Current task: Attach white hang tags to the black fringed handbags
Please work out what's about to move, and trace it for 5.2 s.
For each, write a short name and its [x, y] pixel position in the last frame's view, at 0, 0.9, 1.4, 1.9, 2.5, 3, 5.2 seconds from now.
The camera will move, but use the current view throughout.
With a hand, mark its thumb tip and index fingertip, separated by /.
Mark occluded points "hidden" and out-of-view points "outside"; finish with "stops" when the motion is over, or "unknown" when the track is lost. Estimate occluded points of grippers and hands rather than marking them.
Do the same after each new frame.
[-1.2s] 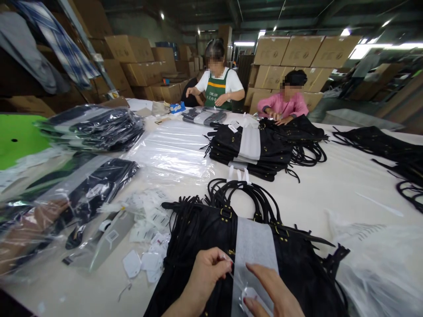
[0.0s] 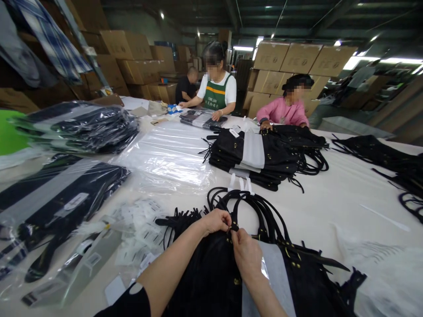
white hang tag with ribbon loop: [263, 269] [244, 277] [233, 266] [225, 262] [225, 255] [219, 242] hidden
left hand: [228, 231]/[232, 227] [218, 224]/[220, 223] [216, 227]/[214, 223] [218, 222]/[214, 224] [223, 230]/[214, 229] [219, 273]/[217, 260] [143, 201]/[140, 206]
right hand: [235, 230]/[236, 238] [232, 248]/[231, 240] [225, 255]/[231, 253] [223, 254]/[226, 258] [228, 252]/[225, 253] [221, 245]/[219, 250] [187, 233]/[185, 225]

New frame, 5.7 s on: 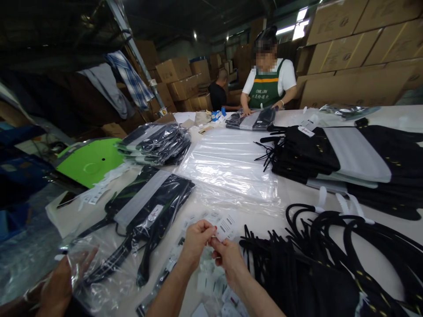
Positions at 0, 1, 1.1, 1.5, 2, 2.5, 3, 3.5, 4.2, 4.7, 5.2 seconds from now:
small translucent film sticker: [214, 234] [238, 198] [258, 211] outside outside outside outside outside [397, 316] outside outside
left hand: [215, 228]/[212, 235] [201, 245]/[200, 238] [213, 234]/[215, 219] outside outside [339, 273]/[347, 278] [352, 284]/[365, 282] [357, 288]/[369, 283] [337, 274]/[345, 286] [358, 300]/[362, 314] outside
right hand: [211, 238]/[209, 241] [238, 196]/[236, 202] [261, 208]/[255, 214] outside/[410, 314] outside outside outside outside outside outside outside

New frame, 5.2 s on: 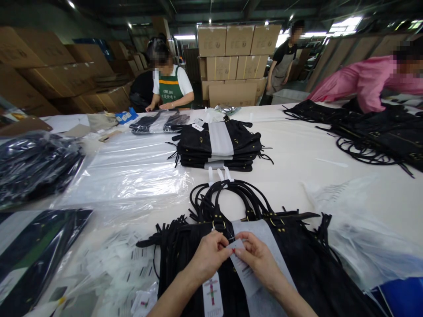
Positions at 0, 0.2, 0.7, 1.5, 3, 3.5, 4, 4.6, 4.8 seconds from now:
small translucent film sticker: [235, 246] [235, 244] [231, 242] [226, 242] hidden hidden [226, 240] stops
left hand: [231, 249]/[229, 249] [231, 245]/[234, 248] [229, 242]/[231, 247] [218, 240]/[222, 241] unknown
right hand: [235, 248]/[236, 239] [233, 247]/[234, 235] [235, 246]/[228, 245] [231, 232]/[229, 241] [275, 239]/[267, 239] [227, 234]/[224, 246] [227, 238]/[228, 245] stops

